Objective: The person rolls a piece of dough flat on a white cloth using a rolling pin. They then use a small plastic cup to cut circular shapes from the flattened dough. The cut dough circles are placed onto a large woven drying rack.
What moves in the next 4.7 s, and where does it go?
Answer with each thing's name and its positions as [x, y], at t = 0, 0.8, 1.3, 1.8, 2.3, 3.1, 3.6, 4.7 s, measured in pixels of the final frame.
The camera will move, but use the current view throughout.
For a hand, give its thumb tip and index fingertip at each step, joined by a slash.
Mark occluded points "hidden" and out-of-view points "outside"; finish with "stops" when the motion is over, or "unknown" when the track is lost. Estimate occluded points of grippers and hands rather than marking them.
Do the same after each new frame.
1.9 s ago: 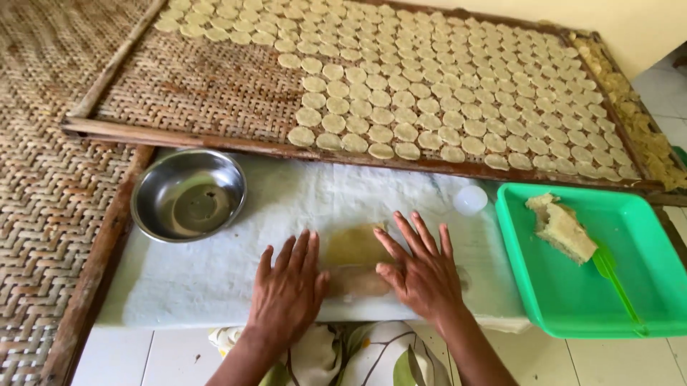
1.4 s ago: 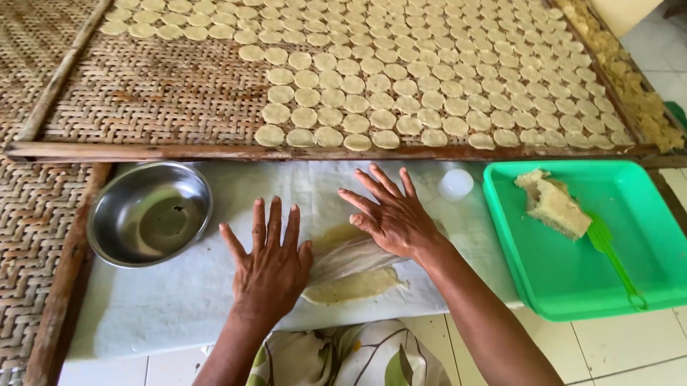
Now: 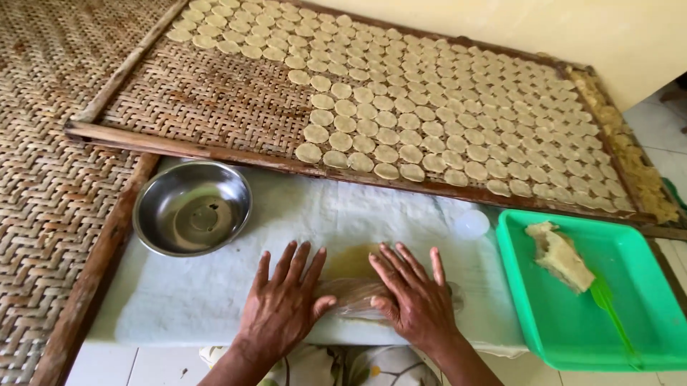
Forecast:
plastic-wrapped wooden rolling pin: [360, 297] [355, 222] [360, 258] [356, 293] [354, 318] [383, 306] [392, 240] [393, 239]
left hand: [334, 299]/[319, 250] [305, 176]/[319, 137] [326, 249]/[312, 211] [319, 307]/[306, 262] [311, 349]/[302, 301] [336, 318]/[345, 270] [363, 218]/[365, 178] [359, 216]/[362, 175]
right hand: [370, 301]/[375, 254] [372, 188]/[367, 162] [376, 253]/[369, 223] [373, 307]/[373, 262] [381, 342]/[373, 297] [400, 330]/[406, 288] [419, 226]/[410, 200] [424, 203]/[415, 185]

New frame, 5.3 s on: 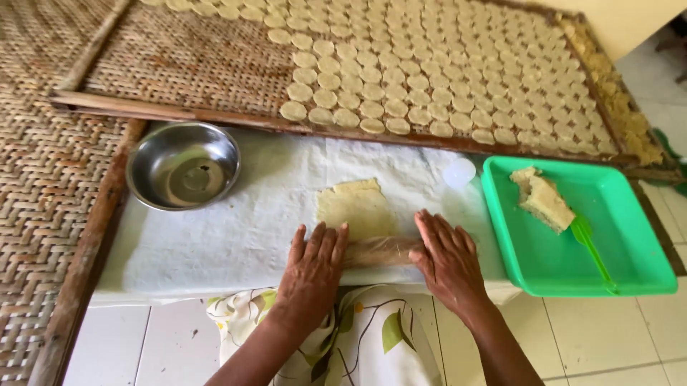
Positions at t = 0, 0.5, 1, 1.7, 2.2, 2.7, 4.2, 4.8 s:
plastic-wrapped wooden rolling pin: [381, 252] [367, 261] [368, 230] [348, 185] [349, 180] [346, 175] [365, 241] [360, 238]
left hand: [336, 266]/[336, 220] [318, 278]/[326, 226] [339, 201]/[334, 162] [313, 204]/[310, 161] [319, 214]/[309, 172] [325, 158]/[317, 119] [310, 260]/[323, 215] [311, 261]/[322, 212]
right hand: [414, 253]/[420, 215] [390, 282]/[395, 238] [397, 215]/[393, 186] [373, 205]/[371, 165] [387, 180]/[377, 159] [367, 133]/[366, 106] [379, 194]/[367, 173] [363, 194]/[361, 192]

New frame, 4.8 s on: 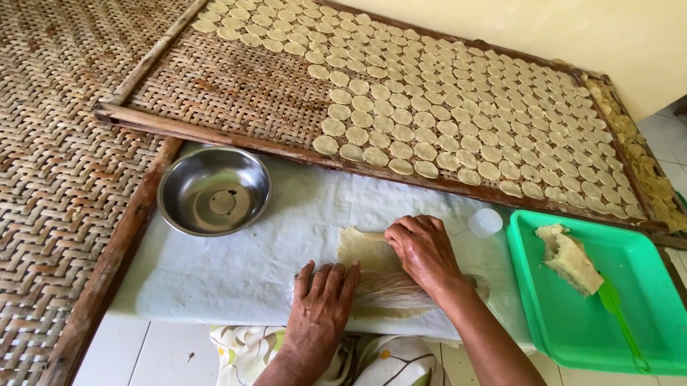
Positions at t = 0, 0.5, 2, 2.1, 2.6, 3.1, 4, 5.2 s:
plastic-wrapped wooden rolling pin: [389, 289] [391, 287] [377, 210] [379, 218] [389, 284] [380, 225] [389, 270] [388, 265]
left hand: [336, 309]/[352, 259] [338, 298]/[351, 257] [348, 197]/[341, 163] [349, 208]/[341, 172] [342, 296]/[353, 247] [358, 202]/[354, 163] [353, 275]/[340, 235] [350, 255]/[343, 219]
right hand: [391, 241]/[390, 240] [409, 256]/[407, 237] [405, 184]/[406, 155] [404, 196]/[407, 166] [413, 303]/[413, 260] [404, 209]/[400, 179] [416, 265]/[412, 237] [413, 259]/[414, 225]

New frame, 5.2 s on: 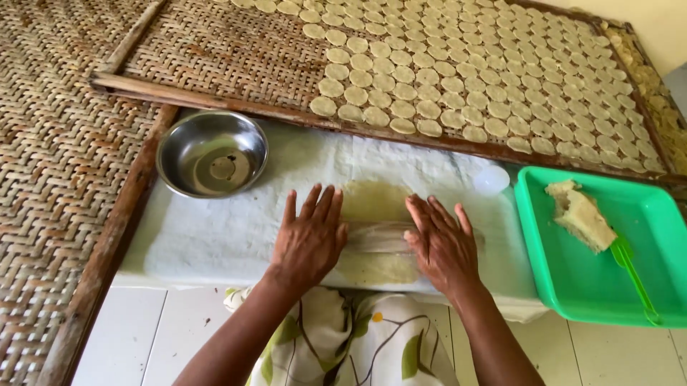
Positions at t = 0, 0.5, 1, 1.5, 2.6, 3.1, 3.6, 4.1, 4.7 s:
plastic-wrapped wooden rolling pin: [382, 237] [373, 210] [387, 209] [367, 183] [370, 258] [379, 233] [376, 245] [364, 286] [372, 262]
left hand: [342, 227]/[335, 191] [350, 187]/[340, 151] [345, 237]/[334, 195] [326, 219]/[308, 180] [336, 286]/[330, 241] [353, 192]/[349, 153] [342, 225]/[335, 186] [345, 286]/[340, 236] [330, 286]/[339, 237]
right hand: [408, 231]/[410, 196] [395, 191]/[394, 158] [368, 303]/[367, 233] [371, 270]/[371, 205] [402, 270]/[404, 229] [402, 204]/[395, 176] [396, 223]/[391, 191] [400, 291]/[401, 243] [404, 288]/[399, 244]

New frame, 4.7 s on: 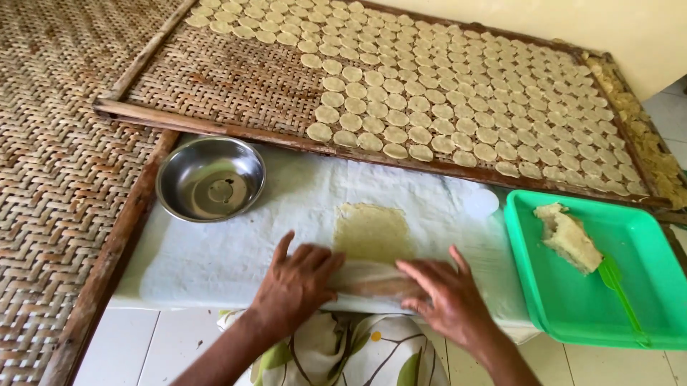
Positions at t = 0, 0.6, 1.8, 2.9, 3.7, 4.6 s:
plastic-wrapped wooden rolling pin: [374, 279] [378, 205] [385, 241] [385, 216] [383, 216] [451, 242]
left hand: [331, 302]/[342, 254] [348, 158]/[348, 119] [355, 217]/[348, 177] [360, 229]/[351, 181] [354, 231]/[346, 189] [394, 318]/[408, 302]
right hand: [405, 305]/[400, 261] [401, 175]/[397, 150] [410, 225]/[415, 191] [396, 228]/[400, 192] [395, 231]/[402, 191] [457, 285]/[477, 247]

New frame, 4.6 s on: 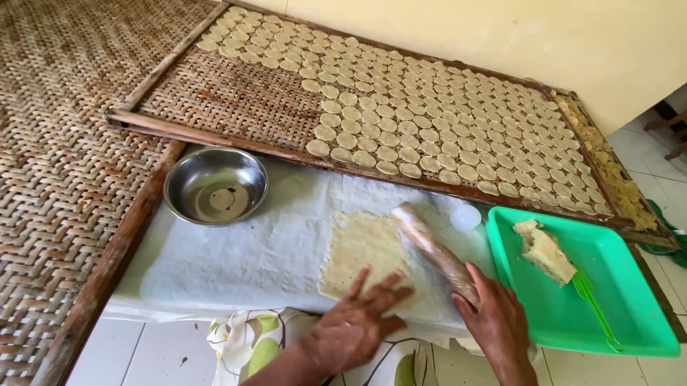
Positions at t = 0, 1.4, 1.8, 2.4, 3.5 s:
plastic-wrapped wooden rolling pin: [442, 259] [432, 231] stops
small translucent plastic cup: [465, 219] [353, 222] [348, 220] [350, 220] [379, 225]
left hand: [393, 332]/[406, 316] [423, 304]/[450, 289] [422, 301]/[448, 281] [423, 301]/[449, 279] [432, 327]/[460, 298]
right hand: [451, 301]/[467, 263] [356, 235]/[342, 209] [350, 230]/[336, 206] [352, 228]/[340, 207] [379, 234]/[371, 209]

